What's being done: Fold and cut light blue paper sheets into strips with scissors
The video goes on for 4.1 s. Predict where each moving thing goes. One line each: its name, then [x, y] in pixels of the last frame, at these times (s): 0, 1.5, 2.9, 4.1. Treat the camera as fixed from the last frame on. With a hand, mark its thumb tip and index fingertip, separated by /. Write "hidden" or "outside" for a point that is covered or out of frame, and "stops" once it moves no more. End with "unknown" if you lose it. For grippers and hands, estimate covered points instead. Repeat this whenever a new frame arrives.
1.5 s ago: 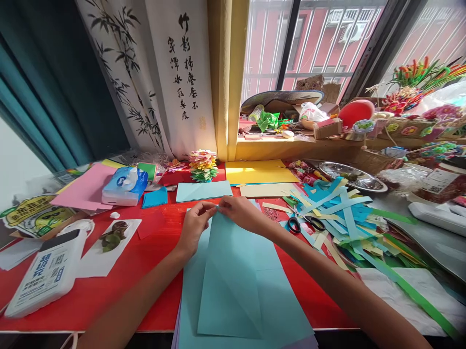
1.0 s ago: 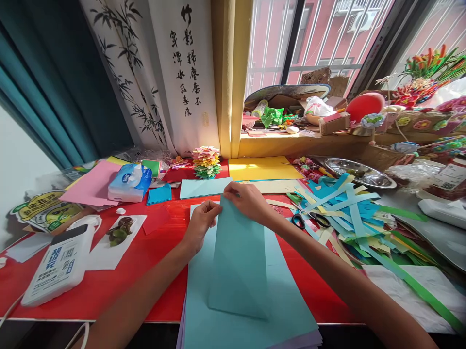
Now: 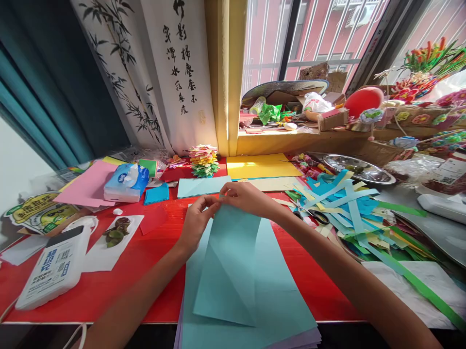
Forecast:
light blue paper with diagonal crease: [229, 264] [260, 201] [223, 271] [246, 229]
left hand: [221, 203]/[220, 204] [231, 214]/[229, 224] [222, 206]/[220, 210] [230, 216]/[223, 222]
right hand: [221, 198]/[222, 200] [277, 146]/[272, 150] [223, 199]/[222, 204] [257, 165]/[252, 167]

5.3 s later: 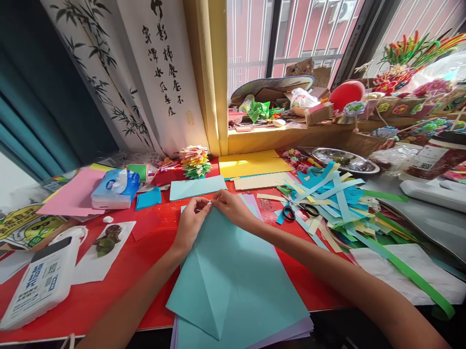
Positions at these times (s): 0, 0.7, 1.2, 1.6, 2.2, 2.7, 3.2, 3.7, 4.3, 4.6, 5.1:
light blue paper with diagonal crease: [206, 271] [211, 271] [224, 244] [231, 228] [246, 200] [243, 182] [235, 252] [212, 278] [215, 272] [219, 271] [224, 254]
left hand: [212, 204]/[211, 202] [213, 203]/[214, 205] [217, 208]/[216, 209] [218, 210]/[217, 212] [219, 213]/[219, 215] [206, 207]/[205, 210] [207, 201]/[209, 204] [214, 206]/[214, 207] [213, 207]/[215, 209] [214, 208]/[216, 210] [216, 210]/[217, 212]
right hand: [213, 200]/[213, 203] [214, 200]/[213, 203] [227, 181]/[226, 183] [239, 170]/[236, 172] [261, 151]/[259, 152] [264, 147]/[266, 150] [227, 193]/[229, 196] [211, 203]/[214, 209] [213, 203]/[214, 208] [215, 203]/[215, 207] [220, 192]/[220, 197]

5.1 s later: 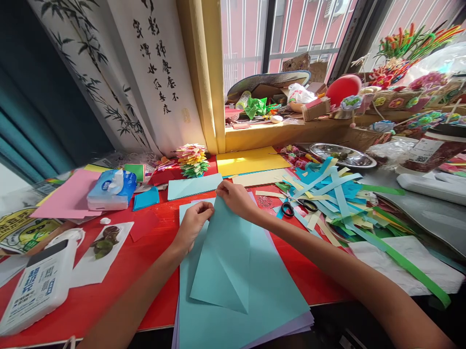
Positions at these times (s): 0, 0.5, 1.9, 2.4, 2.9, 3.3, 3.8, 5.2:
light blue paper with diagonal crease: [224, 252] [233, 230] hidden hidden hidden [232, 217] [222, 212] [258, 228]
plain light blue paper rectangle: [266, 258] [266, 258] [266, 258] [266, 258] [255, 251] [328, 223] [233, 239] [223, 236]
right hand: [219, 190]/[219, 195] [235, 174]/[234, 178] [237, 191]/[242, 185] [241, 216]/[244, 205] [243, 209]/[248, 205] [289, 160]/[278, 143] [243, 196]/[239, 183] [240, 202]/[237, 206]

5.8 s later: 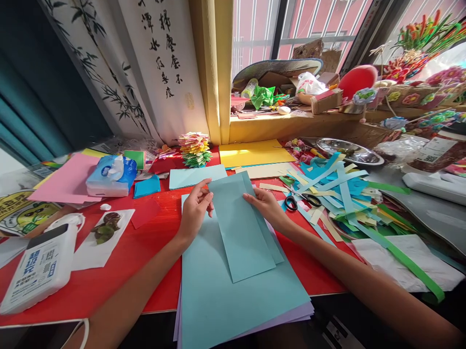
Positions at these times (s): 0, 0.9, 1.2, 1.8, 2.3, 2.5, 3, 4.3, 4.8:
light blue paper with diagonal crease: [264, 221] [270, 231] [270, 232] [237, 186] [240, 175] [241, 173] [240, 184] [211, 162] [206, 158]
plain light blue paper rectangle: [241, 227] [237, 219] [237, 219] [225, 204] [226, 195] [224, 194] [218, 190] [187, 168] [180, 163]
black-handled scissors: [297, 200] [297, 200] [297, 200] [297, 200] [297, 200] [297, 200] [298, 200] [258, 199] [251, 205]
left hand: [213, 193]/[214, 180] [206, 189]/[205, 181] [207, 189]/[205, 179] [199, 184]/[194, 175] [227, 202]/[219, 210] [227, 202]/[213, 213] [222, 198]/[204, 208] [199, 184]/[193, 192] [193, 181]/[186, 192]
right hand: [246, 194]/[240, 197] [244, 196]/[241, 203] [244, 196]/[243, 204] [241, 206]/[238, 207] [241, 203]/[237, 204] [239, 201]/[238, 205] [295, 201]/[300, 195] [250, 202]/[245, 193] [245, 208]/[242, 214]

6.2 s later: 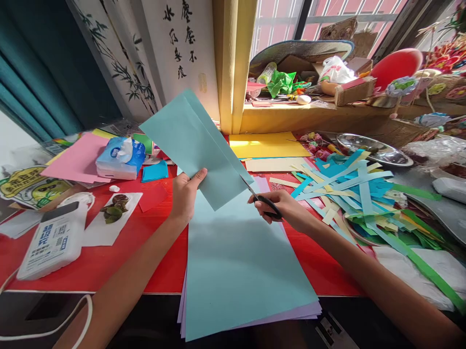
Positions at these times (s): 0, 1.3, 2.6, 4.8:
light blue paper with diagonal crease: [217, 138] [229, 144] [239, 153] hidden
plain light blue paper rectangle: [194, 149] [206, 158] [216, 163] hidden
left hand: [207, 170]/[187, 188] [214, 177]/[189, 190] [221, 183]/[199, 194] unknown
right hand: [254, 204]/[251, 208] [253, 205]/[254, 210] [254, 204]/[264, 214] [258, 197]/[267, 214]

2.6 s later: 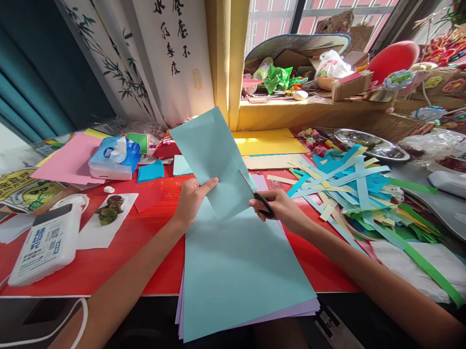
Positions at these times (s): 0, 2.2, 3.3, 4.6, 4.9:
light blue paper with diagonal crease: [234, 150] hidden [245, 149] [249, 150] [251, 151]
plain light blue paper rectangle: [212, 162] hidden [227, 179] [231, 182] [234, 184]

